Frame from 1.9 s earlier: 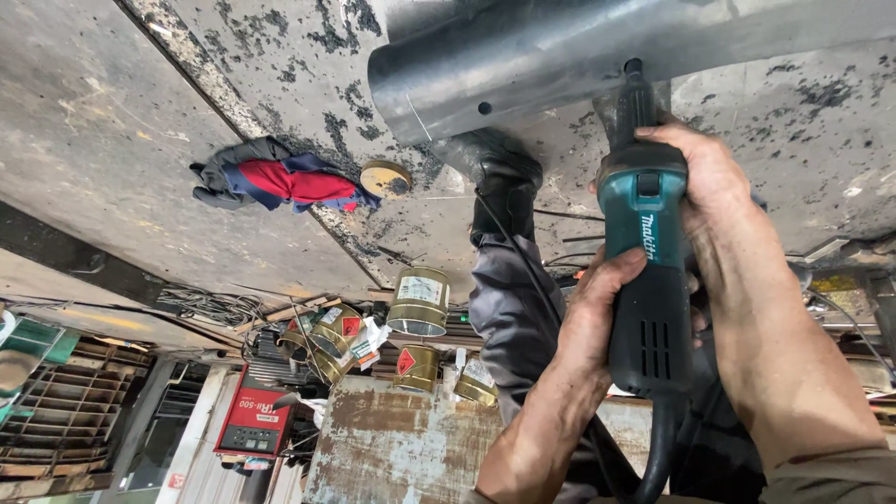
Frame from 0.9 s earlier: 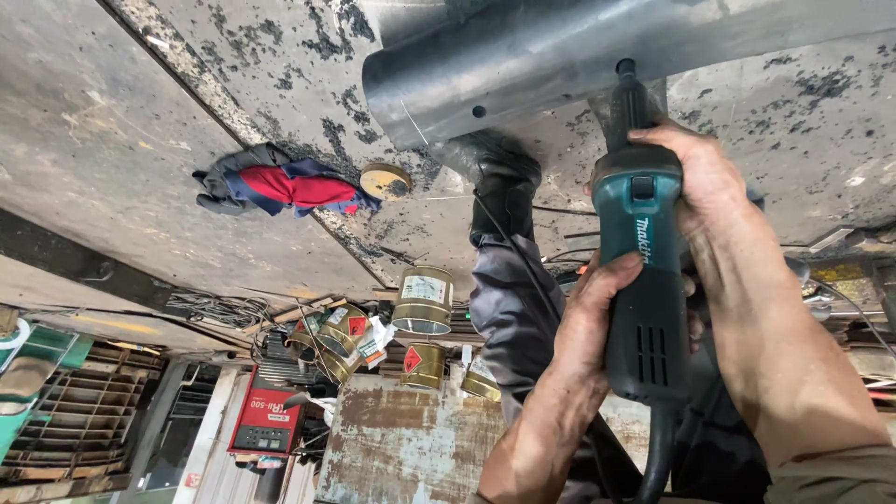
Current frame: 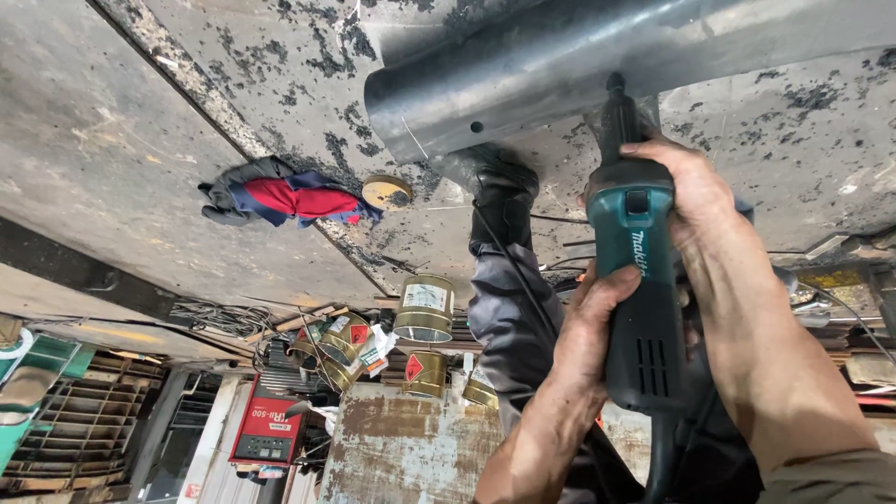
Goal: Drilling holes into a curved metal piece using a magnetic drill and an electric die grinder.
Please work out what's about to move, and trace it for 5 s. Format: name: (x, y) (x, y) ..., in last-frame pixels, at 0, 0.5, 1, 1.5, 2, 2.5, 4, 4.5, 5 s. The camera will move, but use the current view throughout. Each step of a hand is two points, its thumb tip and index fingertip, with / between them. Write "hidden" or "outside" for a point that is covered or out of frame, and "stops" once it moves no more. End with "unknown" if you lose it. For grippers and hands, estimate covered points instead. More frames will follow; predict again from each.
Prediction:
teal and black Makita die grinder: (637, 255) (634, 251) (635, 253) (632, 251) (629, 263) (623, 308) outside outside outside
left hand: (628, 270)/(647, 253) (626, 265)/(647, 259) (625, 271)/(645, 256) (623, 265)/(643, 251) (623, 277)/(638, 263) (621, 345)/(618, 309) outside outside outside
right hand: (633, 144)/(622, 149) (631, 142)/(621, 145) (634, 146)/(622, 152) (631, 143)/(617, 153) (625, 154)/(616, 164) (603, 188)/(591, 195) outside outside outside

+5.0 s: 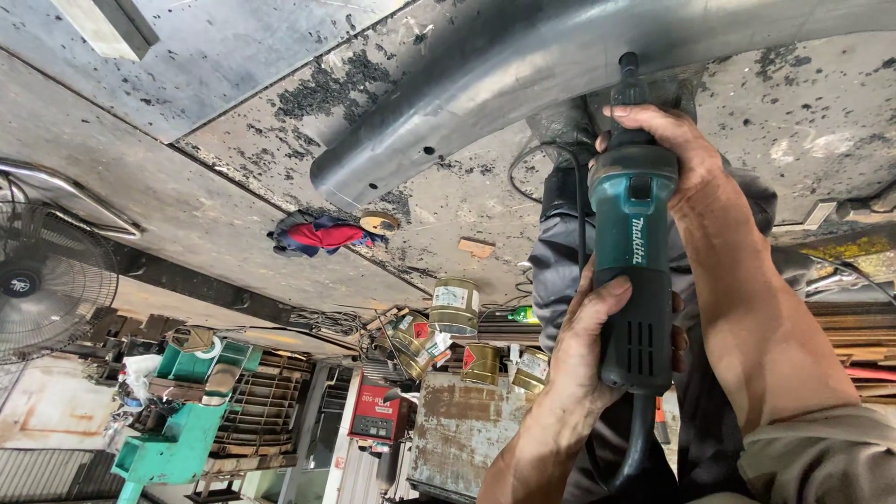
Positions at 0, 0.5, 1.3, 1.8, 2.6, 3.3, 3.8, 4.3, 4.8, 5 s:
teal and black Makita die grinder: (633, 239) (633, 233) (634, 223) (632, 225) (624, 221) (625, 230) (738, 342) outside outside outside
left hand: (619, 282)/(631, 255) (622, 271)/(633, 237) (629, 260)/(640, 222) (627, 261)/(633, 224) (624, 256)/(629, 222) (625, 272)/(631, 236) (722, 421)/(717, 366) outside outside outside
right hand: (628, 112)/(615, 112) (624, 107)/(610, 111) (629, 100)/(615, 100) (633, 101)/(615, 103) (623, 98)/(610, 100) (621, 105)/(605, 108) (789, 193)/(760, 189) outside outside outside

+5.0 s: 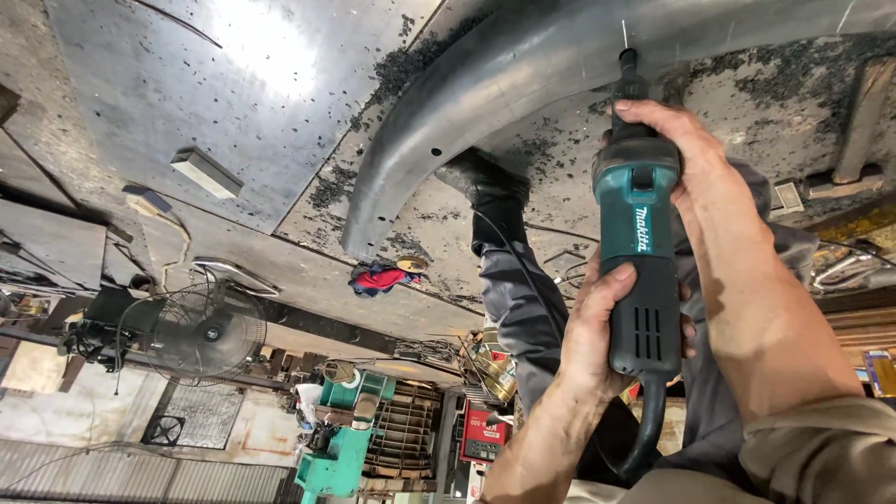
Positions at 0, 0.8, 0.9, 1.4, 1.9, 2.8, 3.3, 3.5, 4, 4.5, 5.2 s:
teal and black Makita die grinder: (637, 227) (634, 217) (636, 215) (637, 215) (642, 215) (655, 207) (654, 205) (650, 203) (652, 204) (629, 259) (678, 342)
left hand: (624, 272)/(636, 252) (620, 255)/(632, 228) (623, 257)/(636, 239) (629, 254)/(630, 224) (640, 249)/(625, 214) (668, 249)/(628, 208) (660, 240)/(631, 206) (655, 238)/(629, 202) (658, 237)/(621, 196) (624, 309)/(609, 254) (672, 411)/(654, 335)
right hand: (630, 113)/(626, 106) (629, 101)/(628, 98) (631, 99)/(628, 93) (634, 101)/(624, 97) (630, 92)/(604, 100) (639, 79)/(605, 92) (634, 86)/(609, 98) (632, 84)/(603, 100) (634, 82)/(603, 96) (614, 134)/(591, 138) (710, 213)/(692, 213)

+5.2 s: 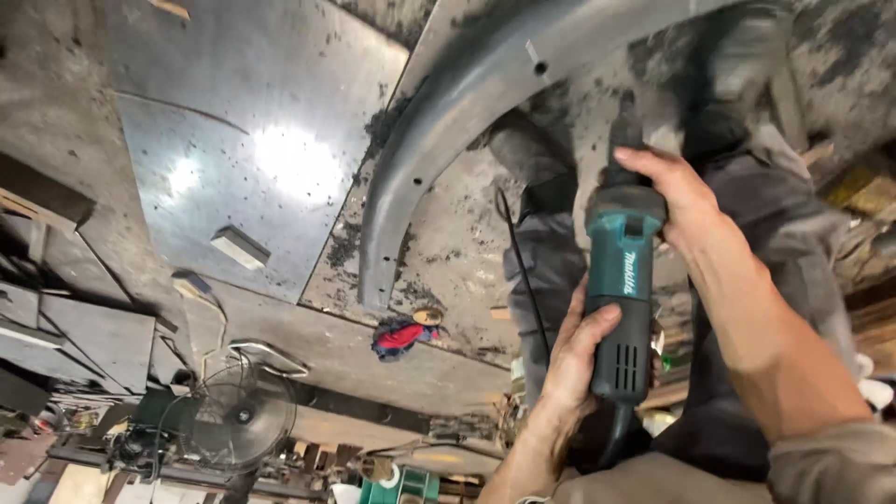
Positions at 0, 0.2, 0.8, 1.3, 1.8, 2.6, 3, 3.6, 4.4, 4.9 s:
teal and black Makita die grinder: (620, 266) (734, 229) outside outside outside outside outside outside outside outside
left hand: (610, 310)/(597, 263) (751, 271)/(710, 222) outside/(867, 107) outside/(888, 80) outside outside outside outside outside outside/(895, 46)
right hand: (623, 154)/(614, 162) (771, 115)/(742, 118) outside outside outside outside outside outside outside outside

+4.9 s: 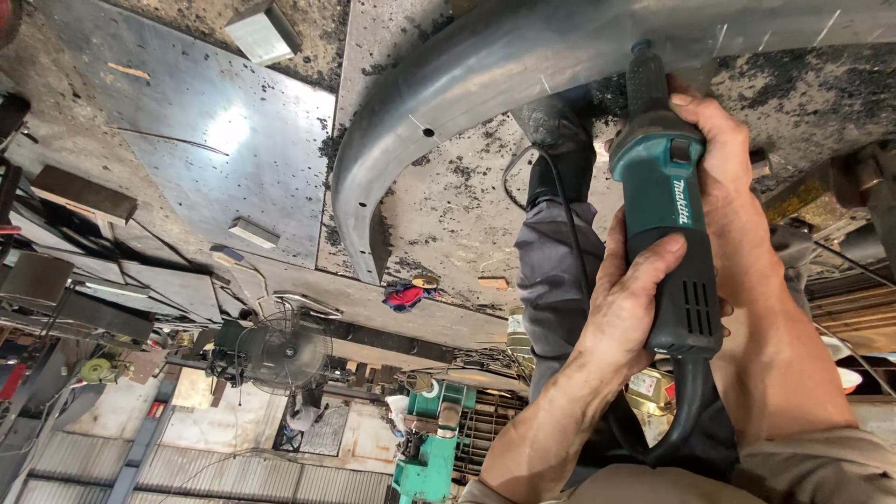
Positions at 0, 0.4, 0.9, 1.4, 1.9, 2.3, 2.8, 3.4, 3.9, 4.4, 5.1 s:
teal and black Makita die grinder: (665, 203) (664, 205) (661, 208) (663, 206) (657, 208) (658, 205) (659, 222) (619, 353) (826, 349) outside outside
left hand: (674, 242)/(639, 197) (671, 248)/(639, 203) (669, 248)/(633, 200) (669, 247)/(633, 199) (661, 248)/(633, 202) (667, 245)/(628, 204) (663, 269)/(631, 220) (619, 427)/(580, 341) (855, 421)/(794, 341) outside outside
right hand: (687, 102)/(647, 85) (683, 101)/(653, 105) (679, 106)/(651, 86) (683, 102)/(652, 100) (675, 107)/(644, 91) (680, 103)/(644, 95) (670, 123)/(654, 93) (634, 235)/(620, 218) (867, 215)/(848, 177) outside outside

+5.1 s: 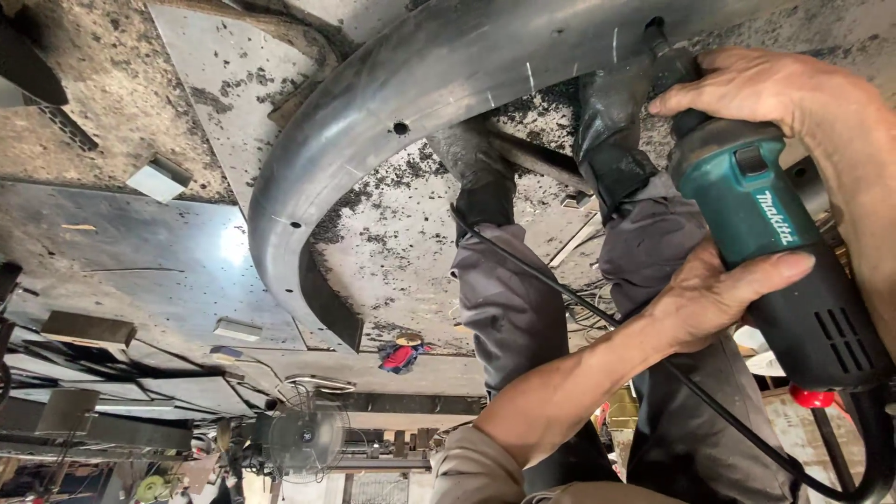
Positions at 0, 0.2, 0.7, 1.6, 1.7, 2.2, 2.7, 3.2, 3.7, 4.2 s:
teal and black Makita die grinder: (756, 217) (751, 208) (749, 204) (754, 199) (757, 195) (739, 226) (733, 222) (721, 214) (719, 207) (714, 206)
left hand: (792, 270)/(786, 260) (786, 265)/(782, 253) (787, 243)/(780, 233) (790, 239)/(787, 230) (801, 250)/(793, 245) (759, 211)/(757, 211) (733, 207)/(744, 217) (712, 194)/(734, 221) (708, 183)/(728, 211) (708, 179)/(732, 209)
right hand: (658, 107)/(678, 92) (649, 110)/(687, 69) (651, 99)/(680, 67) (652, 91)/(665, 77) (655, 89)/(700, 56) (708, 78)/(700, 91) (725, 90)/(697, 87) (724, 76)/(689, 75) (726, 63)/(698, 62) (722, 66)/(696, 77)

